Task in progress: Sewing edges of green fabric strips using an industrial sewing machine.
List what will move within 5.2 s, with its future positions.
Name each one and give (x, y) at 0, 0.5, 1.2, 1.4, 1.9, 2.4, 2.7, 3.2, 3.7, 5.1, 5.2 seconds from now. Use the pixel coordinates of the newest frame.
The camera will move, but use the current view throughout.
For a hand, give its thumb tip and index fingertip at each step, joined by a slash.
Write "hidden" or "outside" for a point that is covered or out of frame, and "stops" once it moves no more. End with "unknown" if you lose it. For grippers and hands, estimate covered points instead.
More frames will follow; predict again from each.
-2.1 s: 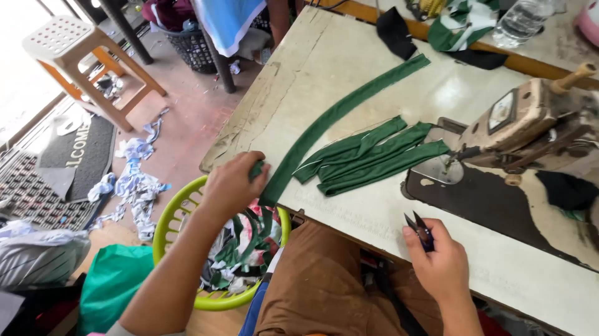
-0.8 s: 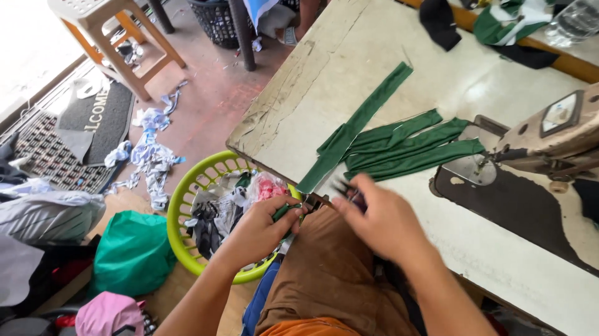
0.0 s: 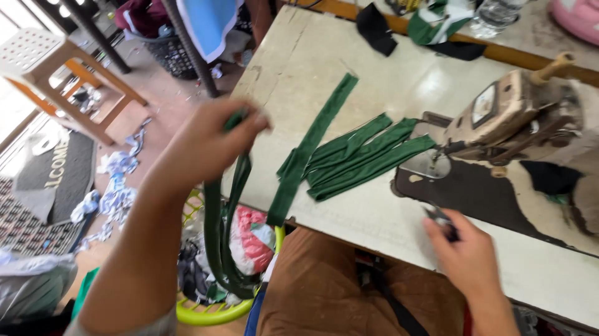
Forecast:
blue thread snips: (440, 222) (509, 231) (514, 241) stops
bunch of green fabric strips: (223, 219) (279, 146) (261, 154) (332, 244) outside (366, 333) stops
green fabric strip: (314, 142) (295, 159) hidden hidden hidden (361, 313) (374, 312) (370, 268) (390, 281) (426, 271) (427, 268)
left hand: (268, 125)/(273, 135) (320, 93)/(312, 88) unknown
right hand: (428, 224)/(432, 216) (494, 233)/(522, 215) (319, 314)/(304, 303) outside/(460, 324) outside outside/(416, 335) outside outside outside (447, 278)/(445, 267) (449, 268)/(449, 258)

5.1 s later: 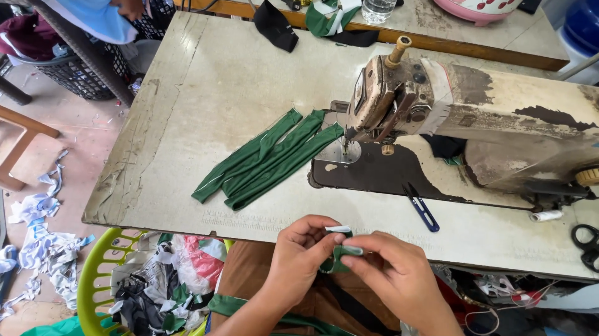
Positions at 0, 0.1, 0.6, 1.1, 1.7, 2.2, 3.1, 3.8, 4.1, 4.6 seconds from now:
green fabric strip: (337, 256) (338, 252) (338, 253) (337, 259) (333, 245) (342, 217) (298, 163) (263, 168) (254, 178) (259, 173)
left hand: (342, 237)/(339, 228) (340, 236)/(342, 228) (334, 241)/(345, 234) (332, 252)/(340, 244) (333, 242)/(337, 235) (310, 253)/(306, 255) (256, 159)/(255, 142) (343, 163)/(341, 156) (340, 161)/(339, 157) (339, 160)/(341, 159)
right hand: (348, 260)/(345, 250) (349, 250)/(349, 241) (347, 252)/(352, 242) (346, 259)/(351, 251) (341, 241)/(337, 230) (384, 186)/(386, 178) (363, 167)/(357, 158) (360, 170)/(358, 157) (388, 176)/(362, 169) (365, 175)/(364, 150)

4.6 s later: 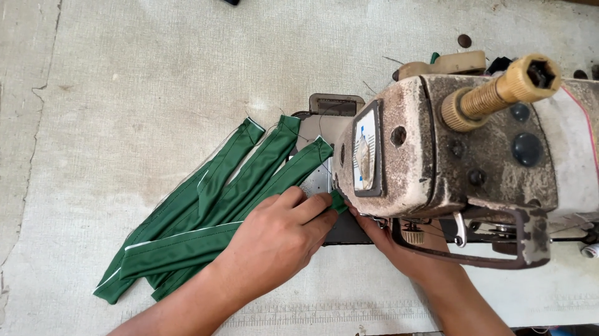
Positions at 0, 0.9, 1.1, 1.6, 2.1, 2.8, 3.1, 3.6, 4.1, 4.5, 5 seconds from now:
green fabric strip: (201, 245) (198, 245) (198, 244) (206, 250) (207, 254) (204, 258) (199, 259) (196, 256) (191, 257) (194, 268) (190, 274)
left hand: (327, 221)/(330, 216) (325, 221)/(328, 218) (326, 221)/(327, 218) (324, 216)/(328, 208) (320, 215)/(329, 205) (320, 215)/(328, 207) (315, 216)/(325, 214) (316, 214)/(322, 212) (318, 213)/(323, 211) (325, 208)/(329, 205) (326, 205)/(327, 200)
right hand: (365, 214)/(363, 177) (374, 217)/(354, 199) (365, 221)/(354, 203) (358, 209)/(356, 190) (357, 206)/(363, 188) (365, 210)/(349, 193) (365, 210)/(350, 191) (362, 210)/(349, 191) (361, 211)/(351, 191) (360, 205)/(368, 203) (392, 220)/(395, 219)

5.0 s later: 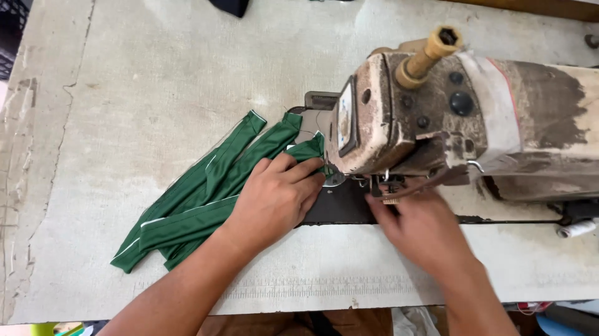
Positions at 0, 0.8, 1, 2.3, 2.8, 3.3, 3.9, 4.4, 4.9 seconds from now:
green fabric strip: (206, 218) (209, 219) (208, 220) (202, 216) (200, 221) (286, 162) stops
left hand: (320, 186)/(321, 183) (313, 182)/(318, 175) (314, 184)/(318, 175) (314, 178)/(313, 169) (309, 172)/(308, 145) (300, 268)/(293, 236) outside outside outside
right hand: (380, 202)/(384, 201) (538, 235)/(567, 215) (540, 237)/(544, 215) unknown

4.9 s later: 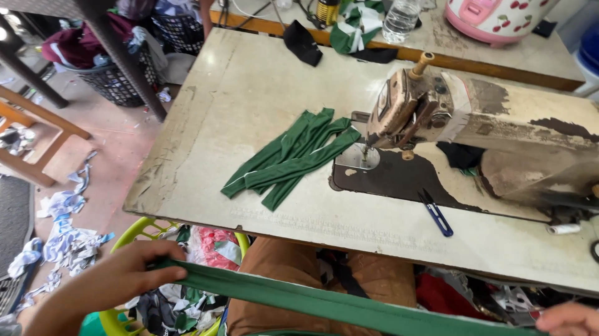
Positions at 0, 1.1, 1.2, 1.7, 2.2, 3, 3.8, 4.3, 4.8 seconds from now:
blue thread snips: (435, 213) (435, 213) (435, 213) (435, 213) (435, 213) (435, 210) (389, 181) (402, 180) (411, 176)
green fabric strip: (346, 309) (277, 155) (279, 158) (288, 154) (284, 163) stops
left hand: (187, 272)/(183, 277) (347, 162)/(348, 166) (351, 162)/(350, 167) (357, 159)/(366, 162) (355, 165)/(353, 168) (354, 167)/(349, 172) stops
right hand: outside/(539, 323) (351, 201)/(349, 188) (360, 192)/(359, 180) (373, 174)/(372, 171) (367, 184)/(366, 175) (433, 218)/(439, 207) (383, 187)/(389, 181) (395, 182)/(421, 206) (388, 180)/(389, 179)

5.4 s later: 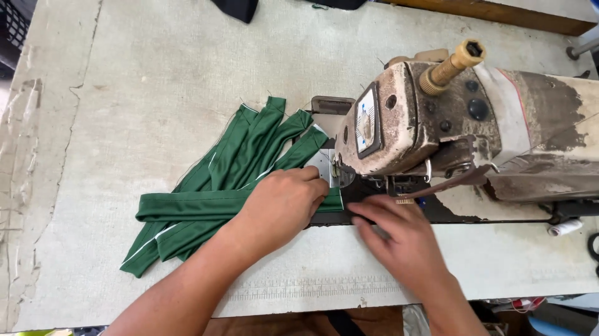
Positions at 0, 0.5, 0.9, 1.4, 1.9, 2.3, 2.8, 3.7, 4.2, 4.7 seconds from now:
left hand: (313, 194)/(314, 202) (319, 191)/(321, 175) (317, 187)/(320, 182) (331, 199)/(331, 196) (332, 199)/(325, 201) (331, 196)/(329, 197) (329, 195)/(330, 195) (332, 196)/(328, 200) (331, 193)/(328, 197) (332, 193)/(331, 196)
right hand: (356, 225)/(349, 208) (349, 198)/(343, 199) (353, 201)/(349, 199) (349, 191)/(349, 184) (351, 195)/(350, 188) (352, 193)/(353, 188) (352, 191)/(351, 189) (347, 197)/(347, 194) (350, 187)/(352, 186) (352, 187)/(355, 185)

